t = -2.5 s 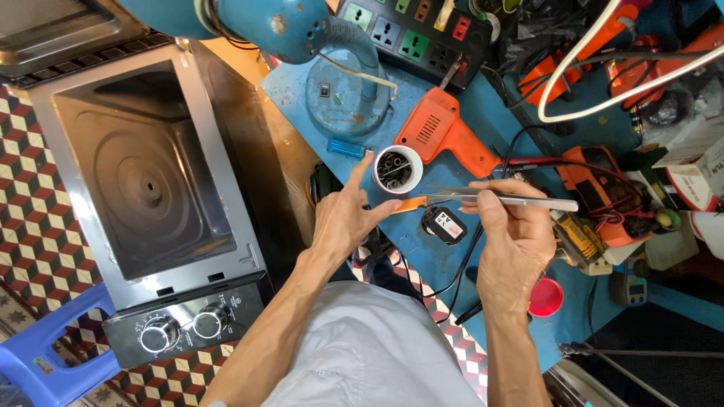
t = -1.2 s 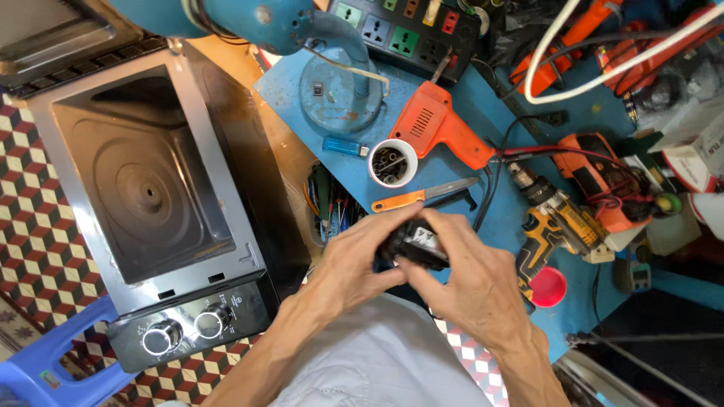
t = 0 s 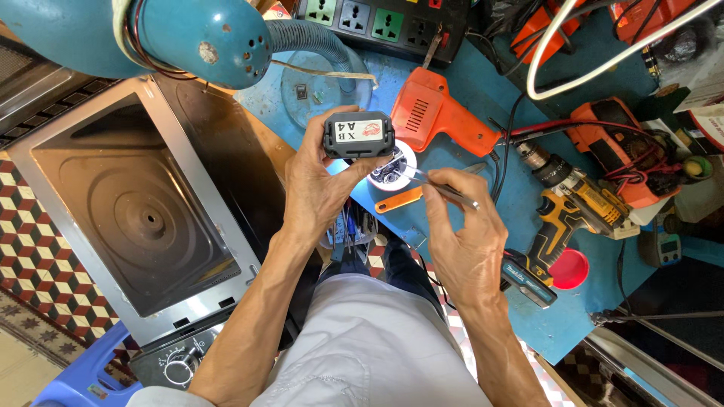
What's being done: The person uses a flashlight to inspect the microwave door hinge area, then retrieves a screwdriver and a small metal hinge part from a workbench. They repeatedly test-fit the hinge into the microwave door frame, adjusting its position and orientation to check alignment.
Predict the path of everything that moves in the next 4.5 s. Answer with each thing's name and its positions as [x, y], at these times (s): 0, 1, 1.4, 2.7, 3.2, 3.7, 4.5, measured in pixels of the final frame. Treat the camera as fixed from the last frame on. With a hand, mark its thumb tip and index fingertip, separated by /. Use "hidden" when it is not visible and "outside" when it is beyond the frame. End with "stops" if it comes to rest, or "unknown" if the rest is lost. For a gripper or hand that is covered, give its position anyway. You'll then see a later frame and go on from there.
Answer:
metal tweezers: [441, 189] [433, 179] [423, 174] [438, 176] [427, 168] [416, 169] [425, 178]
left hand: [387, 161]/[354, 109] [390, 157]/[365, 113] [386, 152]/[366, 114] [388, 154]/[368, 119] stops
right hand: [427, 190]/[436, 177] [422, 181]/[428, 169] [411, 170]/[414, 162] [423, 173]/[428, 163] [414, 170]/[419, 161] [408, 173]/[409, 161] [411, 177]/[416, 169]

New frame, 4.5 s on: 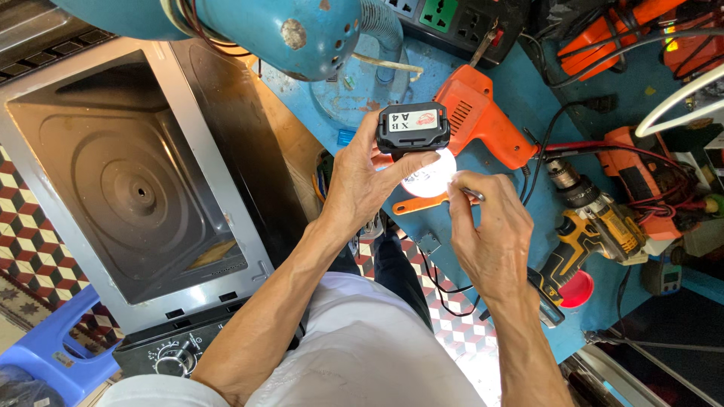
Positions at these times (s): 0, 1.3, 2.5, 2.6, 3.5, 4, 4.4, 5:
black headlamp flashlight with white label: [413, 127] [466, 250] [488, 263] [488, 263] [488, 263] [498, 252] [554, 293] [555, 319]
metal tweezers: [467, 192] [495, 174] [523, 181] [557, 198] [505, 172] [491, 182] stops
small metal spring: hidden hidden hidden hidden [385, 214] [408, 247] hidden hidden
left hand: [431, 162]/[411, 124] [459, 265]/[458, 232] [436, 182]/[430, 169] [437, 180]/[432, 166] [377, 232]/[381, 210] [404, 259]/[405, 243] [439, 260]/[438, 248] [470, 221]/[482, 219]
right hand: [451, 189]/[460, 182] [492, 172]/[508, 167] [525, 183]/[539, 177] [573, 197]/[587, 192] [558, 193]/[561, 180] [489, 248]/[519, 228] [578, 287]/[557, 267] [584, 318]/[577, 291]

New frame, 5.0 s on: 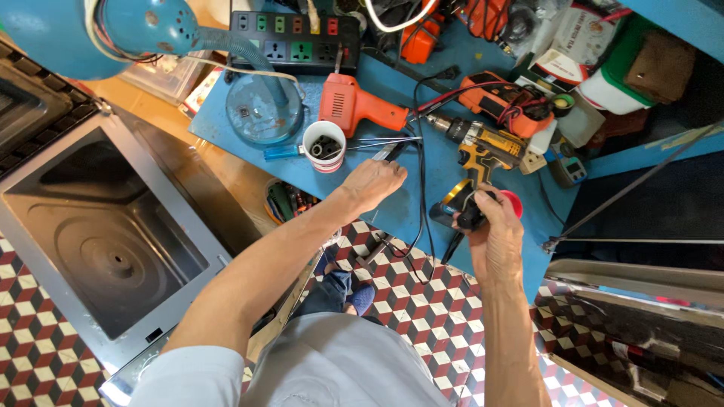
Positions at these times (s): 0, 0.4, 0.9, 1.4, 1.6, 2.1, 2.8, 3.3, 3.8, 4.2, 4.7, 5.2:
black headlamp flashlight with white label: [464, 205] [460, 199] [395, 177] [399, 177] stops
black hooked microwave door latch: [396, 151] [401, 161] [337, 169] [291, 282] [253, 286] [61, 337] outside outside outside outside [5, 179] [44, 118]
small metal spring: hidden hidden hidden hidden [208, 305] [85, 338] outside outside [11, 197] [33, 207] [44, 167] [80, 132]
left hand: [390, 181]/[398, 175] [398, 176]/[392, 170] [294, 178]/[297, 174] [244, 290]/[253, 270] [177, 325]/[195, 298] outside/[28, 366] outside outside outside/[20, 184] [16, 222]/[40, 196] [28, 173]/[50, 159] [73, 138]/[81, 126]
right hand: [484, 195]/[479, 185] [459, 191]/[472, 177] [382, 172]/[394, 144] [317, 236]/[314, 222] [278, 242]/[281, 234] [90, 298]/[113, 295] [29, 351]/[41, 341] [84, 289]/[92, 278] [84, 234]/[98, 223] [97, 243]/[107, 224] [85, 187]/[93, 169] [96, 132]/[136, 112]

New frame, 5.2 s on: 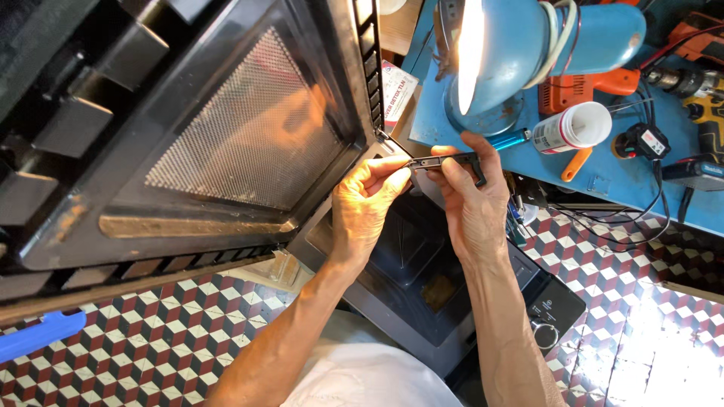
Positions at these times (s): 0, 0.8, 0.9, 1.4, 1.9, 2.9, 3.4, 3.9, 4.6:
black hooked microwave door latch: [445, 162] [433, 156] [426, 157] [404, 166] [408, 173] [413, 183] stops
small metal spring: [407, 166] [400, 171] [394, 175] [379, 188] [383, 192] [384, 195] stops
left hand: [404, 174]/[403, 159] [396, 180]/[394, 170] [391, 182]/[388, 175] [377, 197]/[374, 190] [380, 199]/[379, 193] unknown
right hand: [450, 164]/[465, 135] [441, 161]/[444, 143] [432, 163]/[436, 146] [413, 169]/[403, 156] [418, 175]/[410, 162] [428, 182]/[416, 168] [423, 180]/[418, 170] [426, 185]/[420, 174] [420, 176]/[417, 173]

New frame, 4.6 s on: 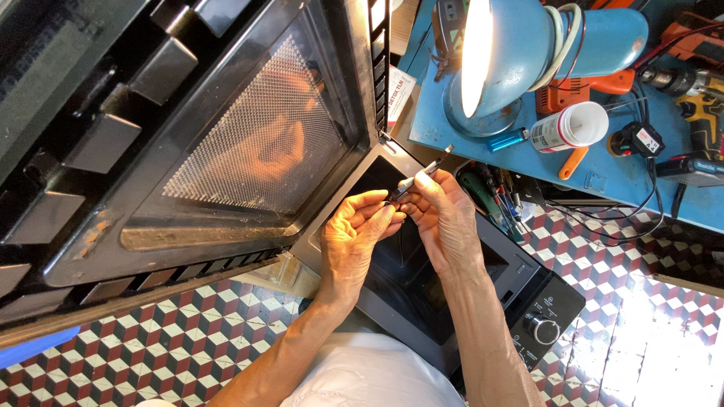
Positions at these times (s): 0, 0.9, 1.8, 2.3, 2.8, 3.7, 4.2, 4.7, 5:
black hooked microwave door latch: [415, 181] [411, 182] [410, 185] [412, 189] [415, 194] [418, 201] [419, 215] [426, 209] [433, 200]
small metal spring: [387, 202] [376, 202] [367, 206] [373, 205] [382, 210] [382, 214] [386, 215] [391, 216] [398, 215]
left hand: [386, 212]/[384, 197] [372, 208]/[370, 195] [369, 214]/[366, 194] [374, 213]/[372, 197] [382, 223]/[377, 206] [379, 226]/[375, 214] [382, 224]/[377, 216] [387, 226]/[382, 215] [394, 225]/[394, 211]
right hand: [424, 178]/[420, 174] [417, 179]/[415, 180] [417, 182]/[414, 187] [417, 184]/[415, 188] [423, 195]/[417, 178] [421, 204]/[421, 186] [415, 223]/[420, 201] [432, 210]/[433, 197] [440, 192]/[440, 184]

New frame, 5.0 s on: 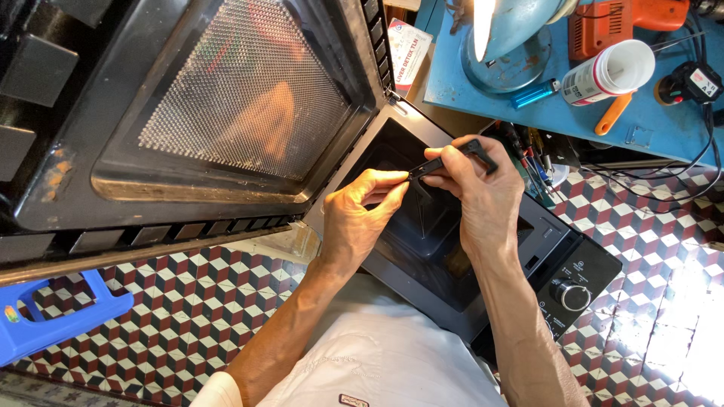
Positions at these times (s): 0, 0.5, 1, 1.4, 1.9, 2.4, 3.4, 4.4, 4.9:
black hooked microwave door latch: [445, 159] [455, 153] [454, 155] [451, 157] [448, 159] [460, 145] [476, 111] [459, 93] [457, 92]
small metal spring: [408, 177] [418, 173] [414, 171] [414, 172] [411, 171] [426, 154] [446, 132] hidden hidden
left hand: [405, 188]/[404, 173] [414, 180]/[413, 165] [410, 180]/[410, 167] [405, 178]/[410, 169] [399, 176]/[407, 169] [412, 160]/[422, 153] [432, 139]/[443, 136] [437, 106]/[442, 100] [433, 107]/[441, 104]
right hand: [452, 150]/[453, 142] [465, 137]/[462, 131] [469, 140]/[471, 134] [470, 143]/[467, 136] [457, 154]/[455, 140] [466, 142]/[464, 128] [456, 123]/[455, 117] [467, 86]/[464, 79] [463, 87]/[461, 82]

